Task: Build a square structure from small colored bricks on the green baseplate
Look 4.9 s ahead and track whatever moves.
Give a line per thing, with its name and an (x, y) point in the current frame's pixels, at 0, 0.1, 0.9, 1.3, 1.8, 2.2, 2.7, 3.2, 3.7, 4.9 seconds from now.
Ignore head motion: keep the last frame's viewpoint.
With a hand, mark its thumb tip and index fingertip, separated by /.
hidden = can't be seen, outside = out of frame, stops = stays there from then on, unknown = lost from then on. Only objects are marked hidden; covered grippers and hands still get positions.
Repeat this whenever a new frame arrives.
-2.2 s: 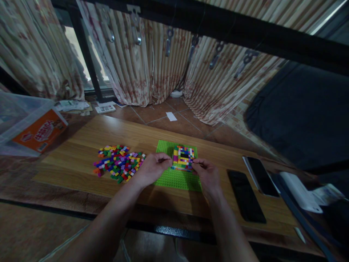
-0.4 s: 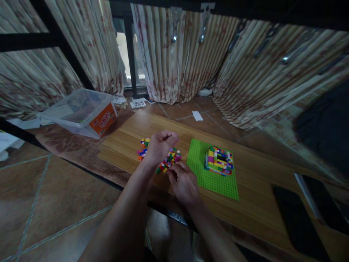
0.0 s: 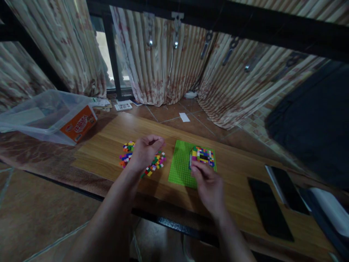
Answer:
small magenta brick: hidden hidden hidden hidden hidden hidden hidden hidden (202, 162) (214, 167)
left hand: (166, 140)/(165, 143) (168, 141)/(167, 144) (172, 143)/(171, 146) (172, 143)/(171, 146) (172, 143)/(171, 146) (171, 144)/(171, 146) (160, 156)/(163, 157) (160, 159)/(166, 161) (200, 164)/(201, 164) (194, 160)/(197, 158)
right hand: (194, 167)/(191, 162) (211, 165)/(208, 162) (214, 167)/(214, 166) (214, 168)/(214, 165) (216, 164)/(215, 165) (213, 163)/(213, 164) (220, 161)/(215, 164) (218, 161)/(215, 163) (205, 166)/(204, 162) (214, 169)/(213, 168)

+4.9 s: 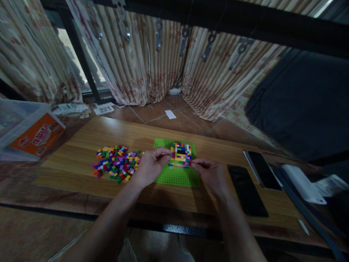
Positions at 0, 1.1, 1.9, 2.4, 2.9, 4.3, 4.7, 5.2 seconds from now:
left hand: (170, 158)/(173, 156) (175, 162)/(178, 162) (185, 161)/(189, 160) (187, 160)/(190, 160) (186, 161)/(187, 161) (158, 159)/(163, 154) (134, 163)/(141, 162) (137, 160)/(142, 163)
right hand: (191, 164)/(191, 163) (190, 162)/(189, 162) (203, 154)/(203, 155) (194, 156)/(192, 158) (189, 159)/(189, 156) stops

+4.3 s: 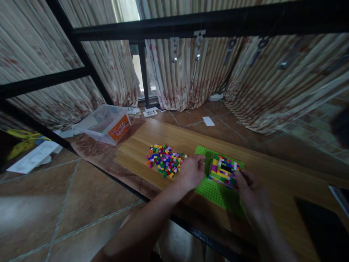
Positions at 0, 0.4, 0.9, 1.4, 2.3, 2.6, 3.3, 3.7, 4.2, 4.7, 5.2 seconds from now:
left hand: (201, 163)/(206, 159) (178, 161)/(184, 163) (180, 160)/(184, 163) (219, 172)/(221, 174) (236, 181)/(235, 183) (233, 180)/(233, 177) (231, 179)/(233, 176) (231, 180)/(234, 175) (230, 180)/(235, 173) (227, 177)/(231, 167) (186, 155)/(184, 157)
right hand: (235, 172)/(233, 170) (239, 170)/(236, 169) (237, 171)/(237, 169) (244, 171)/(241, 169) (242, 173)/(237, 170) (240, 173)/(236, 170) (233, 176)/(233, 169) (233, 175)/(233, 170) (232, 175)/(232, 171) (231, 176)/(232, 172) (239, 172)/(236, 170)

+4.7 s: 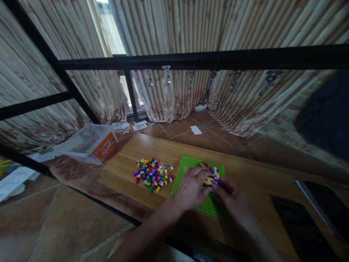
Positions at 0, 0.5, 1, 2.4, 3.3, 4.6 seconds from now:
small white brick: (172, 167) hidden hidden hidden hidden (203, 178)
left hand: (209, 186)/(212, 175) (172, 167)/(171, 169) (203, 182)/(204, 183) (208, 186)/(213, 182) (176, 170)/(185, 165) (202, 181)/(204, 176)
right hand: (213, 184)/(215, 180) (220, 179)/(219, 177) (223, 178)/(221, 176) (212, 181)/(213, 177) (218, 174)/(219, 167) (205, 181)/(203, 174)

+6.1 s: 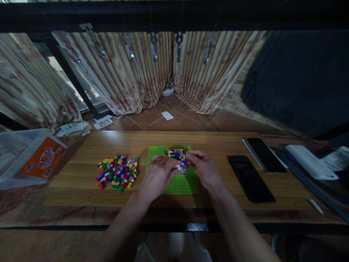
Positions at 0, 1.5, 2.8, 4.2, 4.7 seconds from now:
left hand: (176, 170)/(177, 169) (166, 162)/(170, 159) (172, 170)/(174, 171) (173, 168)/(173, 166) (152, 165)/(156, 164)
right hand: (186, 154)/(187, 154) (184, 156)/(183, 153) (189, 152)/(189, 152) (176, 165)/(181, 149) (178, 165)/(186, 149)

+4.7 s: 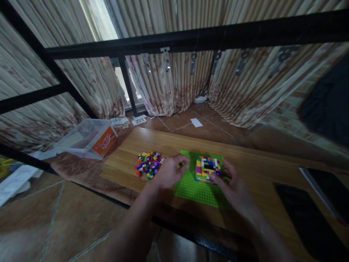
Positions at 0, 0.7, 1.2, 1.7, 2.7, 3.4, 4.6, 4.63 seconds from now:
small yellow brick: hidden hidden (201, 172) (211, 174) hidden hidden hidden hidden
left hand: (186, 167)/(190, 168) (168, 171)/(170, 174) (200, 173)/(203, 174) (207, 175)/(208, 175) (204, 174)/(204, 171) (206, 174)/(206, 170) (154, 165)/(160, 167) (153, 166)/(159, 167)
right hand: (212, 174)/(221, 160) (214, 169)/(218, 161) (216, 169)/(217, 161) (216, 170)/(216, 161) (210, 171)/(216, 158) (209, 170)/(218, 156) (206, 170)/(209, 165) (206, 170)/(209, 166)

